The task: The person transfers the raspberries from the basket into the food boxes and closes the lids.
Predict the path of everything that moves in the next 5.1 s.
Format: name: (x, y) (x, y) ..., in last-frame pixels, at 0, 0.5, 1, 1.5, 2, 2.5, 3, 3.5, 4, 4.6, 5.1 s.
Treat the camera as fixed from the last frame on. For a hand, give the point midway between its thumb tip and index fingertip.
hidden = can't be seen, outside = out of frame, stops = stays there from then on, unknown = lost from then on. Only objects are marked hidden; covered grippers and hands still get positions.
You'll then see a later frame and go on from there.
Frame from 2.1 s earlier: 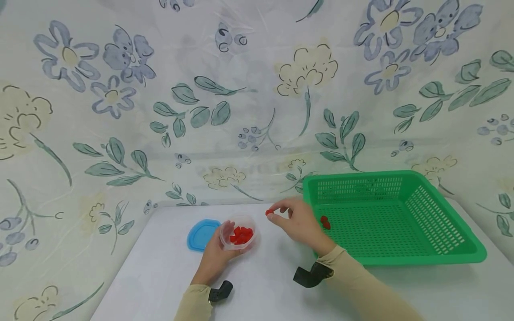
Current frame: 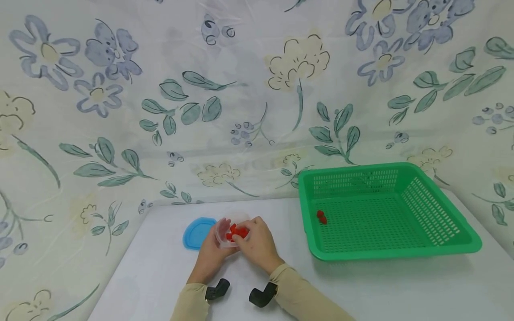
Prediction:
right hand: (223, 231) (224, 229) (225, 223) (233, 213) (248, 201) (272, 191) (294, 184) (304, 180) (306, 194) (308, 208) (306, 214)

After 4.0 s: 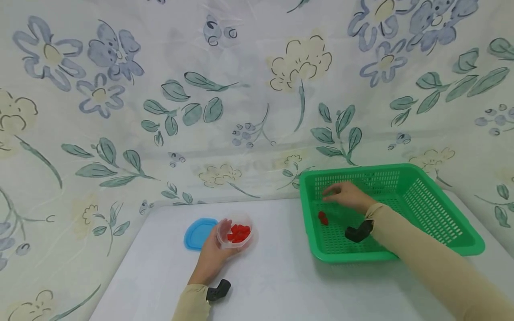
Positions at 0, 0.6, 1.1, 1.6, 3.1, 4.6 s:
red raspberry: (322, 215) (322, 215) (321, 214) (321, 206) (307, 207) (253, 223)
right hand: (308, 195) (309, 209) (307, 215) (307, 206) (293, 208) (241, 223)

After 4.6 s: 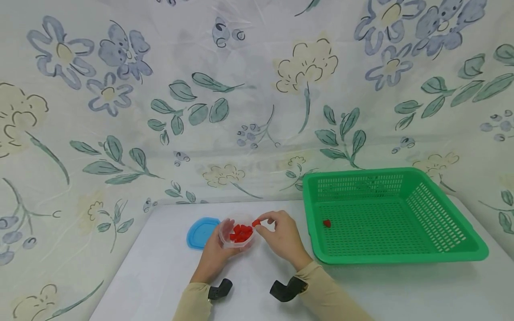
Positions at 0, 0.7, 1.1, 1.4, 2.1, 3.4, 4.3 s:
red raspberry: (256, 223) (248, 230) (247, 232) (247, 232) hidden hidden hidden
right hand: (245, 222) (235, 229) (230, 231) (231, 232) (230, 230) (254, 210) (300, 191)

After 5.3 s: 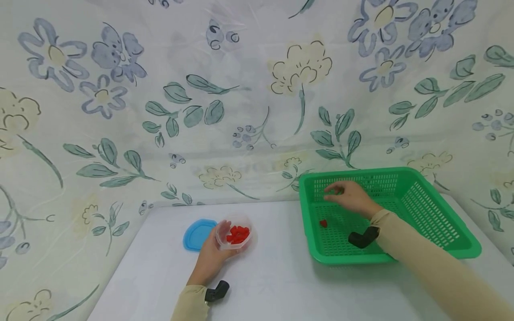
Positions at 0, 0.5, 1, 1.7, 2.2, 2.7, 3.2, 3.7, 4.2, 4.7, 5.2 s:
red raspberry: (324, 224) (324, 224) (324, 224) (323, 222) (322, 213) (321, 202) (315, 199) (291, 204) (262, 213) (244, 221) (236, 227)
right hand: (310, 194) (308, 209) (310, 221) (309, 224) (307, 215) (306, 203) (300, 199) (276, 205) (247, 216) (231, 222) (223, 227)

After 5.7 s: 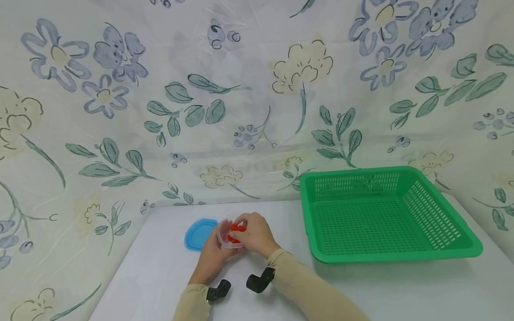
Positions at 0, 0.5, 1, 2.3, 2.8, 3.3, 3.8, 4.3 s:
blue plastic lid: (201, 235) (201, 235) (201, 235) (201, 235) (201, 235) (202, 234) (199, 237) (186, 241)
left hand: (222, 231) (223, 232) (222, 231) (177, 214) (182, 215) (183, 223) (177, 228) (161, 230)
right hand: (222, 228) (222, 228) (222, 228) (193, 257) (188, 257) (189, 248) (187, 248) (180, 250)

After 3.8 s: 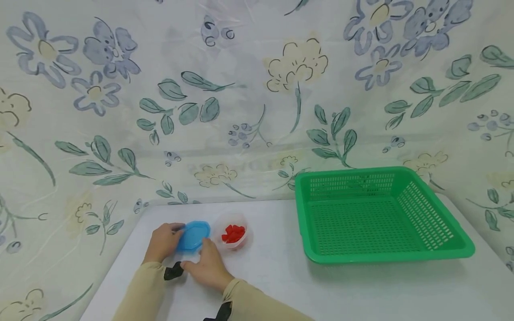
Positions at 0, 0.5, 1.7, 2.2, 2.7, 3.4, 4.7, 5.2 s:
blue plastic lid: (193, 236) (180, 240) (194, 233) (215, 226) (227, 226) stops
left hand: (171, 227) (154, 229) (164, 221) (184, 215) (198, 215) (203, 217) unknown
right hand: (180, 248) (173, 249) (200, 232) (219, 221) (231, 223) (235, 224) (226, 224) (226, 224)

